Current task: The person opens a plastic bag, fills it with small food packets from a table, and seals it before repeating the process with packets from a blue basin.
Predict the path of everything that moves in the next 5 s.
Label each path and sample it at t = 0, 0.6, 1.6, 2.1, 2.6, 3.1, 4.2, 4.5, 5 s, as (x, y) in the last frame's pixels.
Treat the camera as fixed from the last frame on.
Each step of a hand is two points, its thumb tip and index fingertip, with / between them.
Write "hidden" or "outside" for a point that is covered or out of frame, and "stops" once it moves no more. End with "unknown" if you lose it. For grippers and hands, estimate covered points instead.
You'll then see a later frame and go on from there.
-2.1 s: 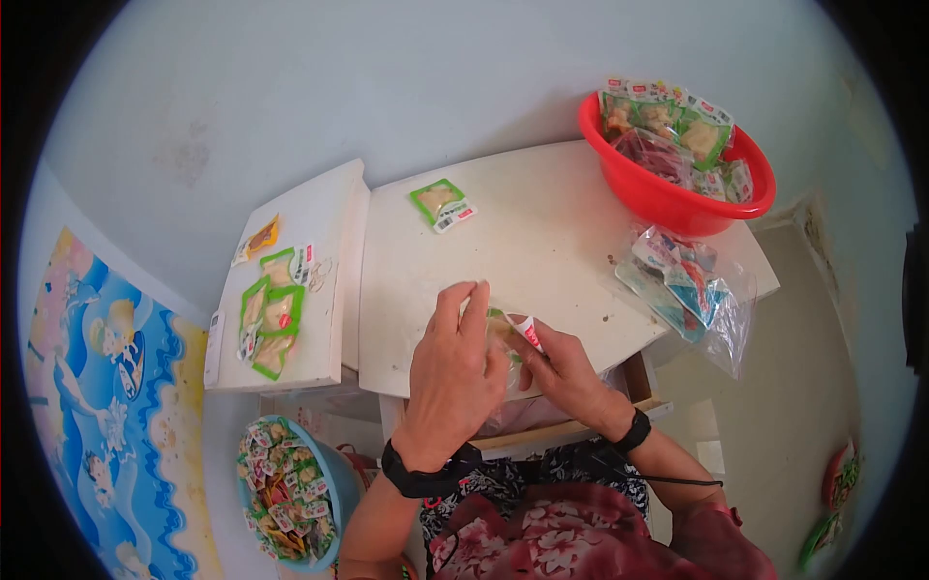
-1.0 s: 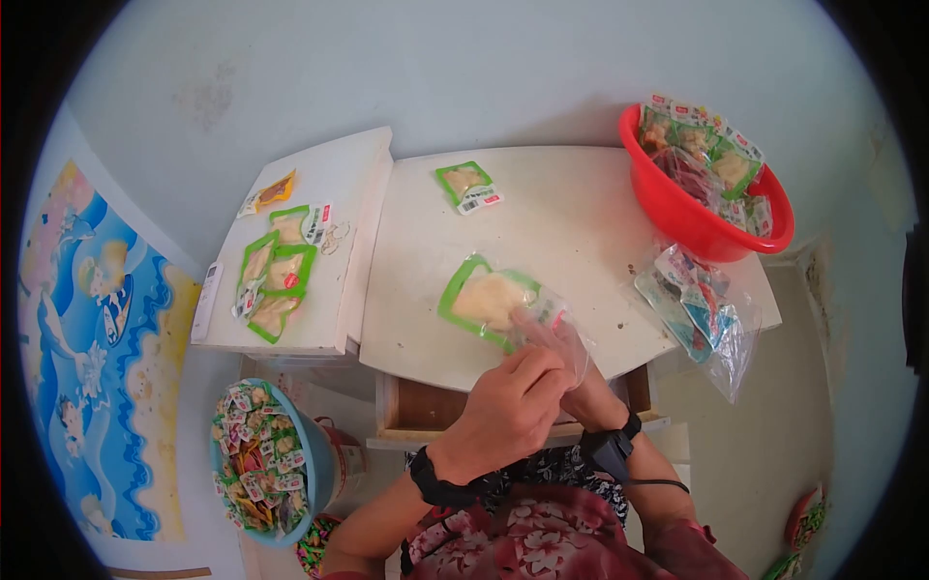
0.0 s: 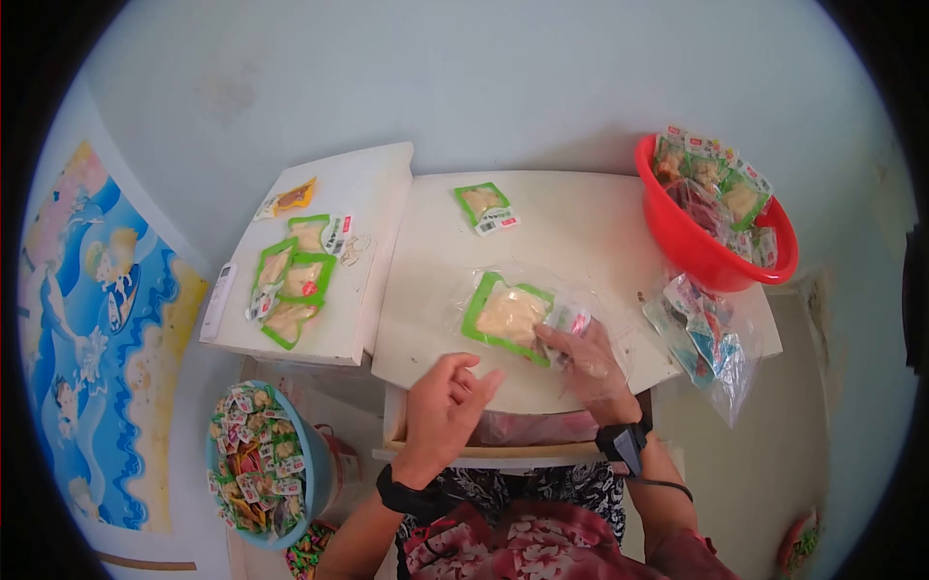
clear plastic zip bag: (534, 319) (534, 336) (537, 356) (529, 356) (535, 360) stops
green food packet: (520, 318) (515, 314) (500, 363) (499, 358) (499, 360) (511, 364) (504, 385) stops
green food packet: (485, 207) (485, 207) (485, 207) (485, 207) (485, 207) (485, 207) (488, 204) (489, 201) (485, 182)
left hand: (493, 378)/(480, 366) (529, 394)/(516, 398) (483, 339)/(498, 312) (457, 316)/(450, 296) (482, 355)/(477, 318) (500, 324)/(515, 277) (491, 233)/(467, 204) (505, 230)/(490, 198) (467, 179)/(465, 179)
right hand: (541, 326)/(533, 318) (536, 330)/(529, 312) (531, 355)/(519, 331) (522, 348)/(532, 308) (537, 362)/(532, 339) (556, 360)/(550, 349) (619, 366)/(615, 371) (603, 372)/(604, 369) (618, 367)/(615, 369)

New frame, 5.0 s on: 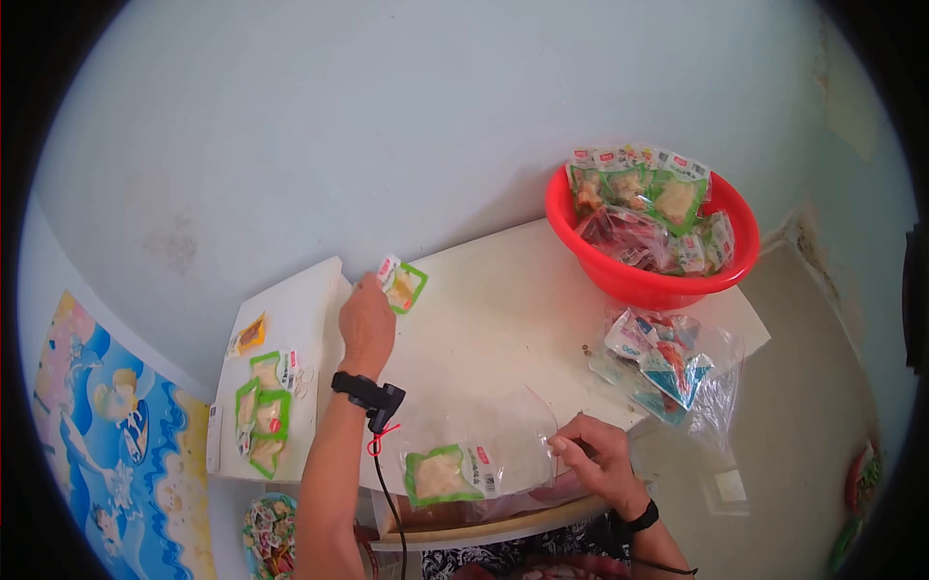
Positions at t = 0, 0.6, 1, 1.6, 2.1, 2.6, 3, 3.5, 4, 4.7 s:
clear plastic zip bag: (482, 452) (459, 475) (459, 475) (459, 475) (471, 462) (462, 465) (454, 472) (417, 466) (415, 467) (430, 452)
green food packet: (447, 474) (447, 474) (447, 474) (447, 474) (444, 476) (449, 475) (453, 484) (420, 481) (420, 481) (395, 466)
green food packet: (401, 284) (467, 470) (540, 475) (580, 438) (510, 447) (478, 455) (462, 446) (421, 450) (423, 456) (406, 460)
left hand: (379, 291)/(378, 291) (426, 503)/(422, 473) (540, 526)/(550, 521) (508, 471)/(500, 450) (437, 473)/(403, 426) (444, 483)/(406, 420) (445, 481)/(412, 423) (502, 424)/(493, 417) (514, 446)/(509, 429) (445, 498)/(442, 486)
right hand: (556, 443)/(557, 444) (498, 564)/(498, 490) (568, 497)/(568, 462) (614, 421)/(602, 415) (544, 426)/(534, 421) (522, 429)/(519, 425) (505, 425)/(505, 421) (503, 435)/(497, 424) (501, 438)/(502, 420) (477, 441)/(480, 430)

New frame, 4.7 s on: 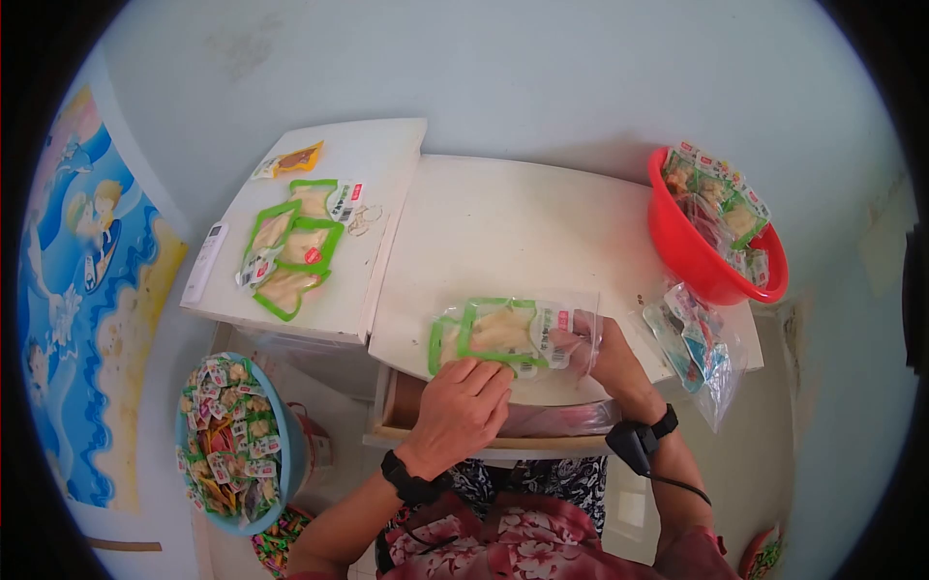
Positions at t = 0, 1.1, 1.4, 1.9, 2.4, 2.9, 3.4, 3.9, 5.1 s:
clear plastic zip bag: (515, 333) (510, 319) (513, 317) (511, 313) (500, 310) (474, 313) (489, 316) (469, 317) (474, 316)
green food packet: (447, 345) (505, 351) (495, 347) (492, 341) (490, 337) (455, 345) stops
green food packet: (511, 331) (506, 304) (519, 298) (510, 292) (491, 298) stops
left hand: (500, 392)/(509, 377) (478, 346)/(482, 327) (466, 327)/(458, 303) (473, 327)/(448, 271) (457, 308)/(427, 261) (595, 293)/(567, 256) (654, 306)/(657, 296) (576, 304)/(561, 288) (565, 319)/(560, 304)
right hand: (551, 340)/(548, 332) (531, 311)/(547, 308) (533, 330)/(546, 285) (535, 323)/(541, 296) (533, 308)/(539, 308) (540, 314)/(541, 297) (520, 317)/(520, 299) (523, 318)/(531, 302) (529, 321)/(535, 317)

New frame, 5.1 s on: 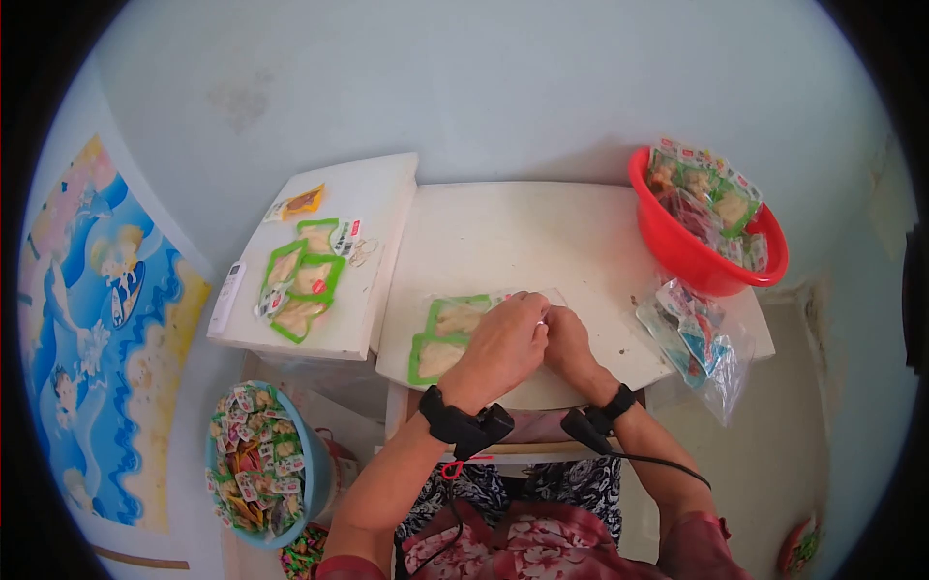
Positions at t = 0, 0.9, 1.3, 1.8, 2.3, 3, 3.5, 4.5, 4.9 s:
clear plastic zip bag: (467, 331) (524, 324) (520, 325) (525, 329) (526, 364) (521, 355) stops
green food packet: (440, 360) (488, 348) (501, 353) (503, 356) (502, 389) stops
green food packet: (459, 316) (507, 302) (498, 306) (502, 308) (500, 334) stops
green food packet: (280, 270) (280, 270) (280, 270) (280, 270) (280, 270) (280, 270) (280, 270) (398, 392) (553, 514)
left hand: (547, 325)/(542, 312) (515, 371)/(510, 343) (495, 354)/(488, 334) (490, 347)/(481, 320) (494, 354)/(483, 343) (450, 346)/(447, 321) (291, 347)/(278, 333) (297, 330)/(328, 327) (542, 468)/(576, 467)
right hand: (523, 332)/(529, 328) (554, 304)/(556, 306) (542, 317)/(552, 312) (540, 344)/(558, 325) (534, 387)/(539, 379) (574, 363)/(564, 356) (624, 358)/(617, 353) (648, 363)/(640, 354) (578, 477)/(561, 433)

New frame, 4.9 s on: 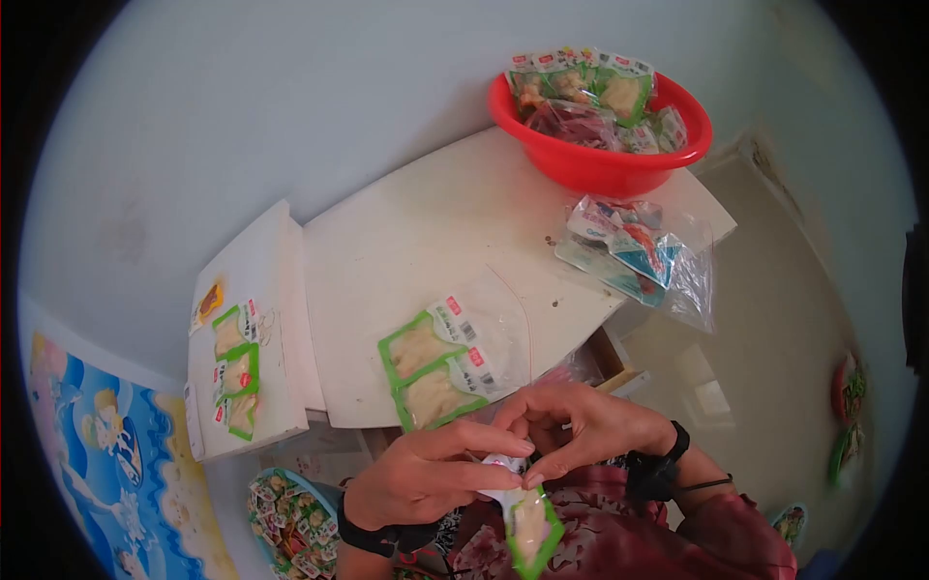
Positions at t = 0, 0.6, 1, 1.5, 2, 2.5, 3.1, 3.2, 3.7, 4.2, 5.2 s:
clear plastic zip bag: (457, 352) (457, 352) (454, 352) (455, 353) (452, 356) (431, 361) (447, 351) (441, 351) (461, 335) stops
green food packet: (424, 341) (424, 341) (424, 341) (407, 347) (395, 354) (388, 360) hidden hidden hidden hidden hidden
green food packet: (528, 519) (597, 319) (538, 318) (478, 321) (459, 325) (506, 315) (419, 339) stops
green food packet: (239, 413) (239, 413) (239, 413) (239, 413) (239, 413) (239, 413) (239, 413) (239, 413) (239, 413) (215, 398) (536, 381)
left hand: (485, 487)/(512, 482) (426, 379)/(420, 357) (391, 364)/(372, 337) (396, 366)/(371, 329) (389, 364)/(363, 332) (469, 326)/(446, 281) (490, 320)/(475, 270) (480, 322)/(467, 277) (244, 434)/(211, 419) (203, 432)/(198, 422) (420, 385)/(426, 370)
right hand: (527, 485)/(495, 441) (644, 309)/(626, 306) (575, 301)/(558, 309) (504, 301)/(502, 321) (489, 313)/(489, 321) (507, 306)/(505, 316) (472, 314)/(464, 300) (460, 310)/(453, 301) (539, 314)/(531, 313) (537, 326)/(529, 325) (563, 380)/(549, 375)

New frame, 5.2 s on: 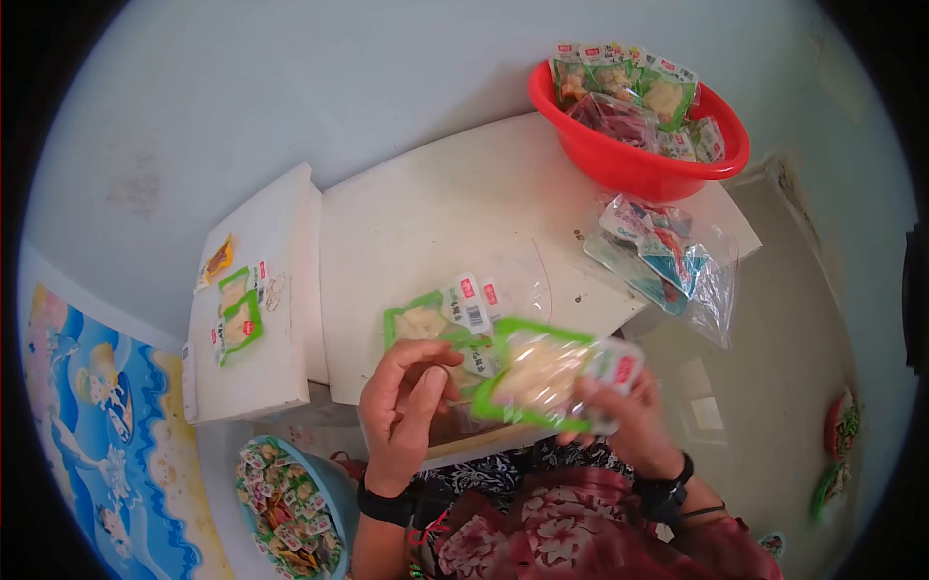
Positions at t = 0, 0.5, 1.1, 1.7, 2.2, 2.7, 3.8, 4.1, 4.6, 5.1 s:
clear plastic zip bag: (476, 307) (466, 323) (476, 336) (479, 338) (485, 339) (480, 341) (480, 341) (480, 341) (480, 341) (483, 332)
green food packet: (467, 362) (467, 362) (467, 362) (422, 377) hidden hidden hidden hidden hidden hidden
green food packet: (555, 377) (561, 314) (480, 350) (461, 364) (462, 368) stops
green food packet with red sticker: (238, 326) (238, 326) (238, 326) (238, 326) (238, 326) (238, 326) (441, 507) (521, 517) (648, 354) (584, 344)
left hand: (438, 369)/(446, 354) (522, 359)/(495, 334) (531, 359)/(530, 344) (371, 378)/(353, 346) (414, 384)/(392, 350) (285, 393)/(267, 368) (422, 500)/(452, 486) (513, 509)/(542, 509) (532, 384)/(503, 357) (534, 370)/(532, 375)
right hand: (586, 379)/(570, 372) (587, 315)/(576, 315) (523, 330)/(521, 340) (469, 360)/(465, 348) (493, 363)/(500, 347) (575, 326)/(569, 320) (527, 408)/(507, 383) (534, 471)/(509, 450) (681, 339)/(679, 329) (615, 329)/(619, 323)

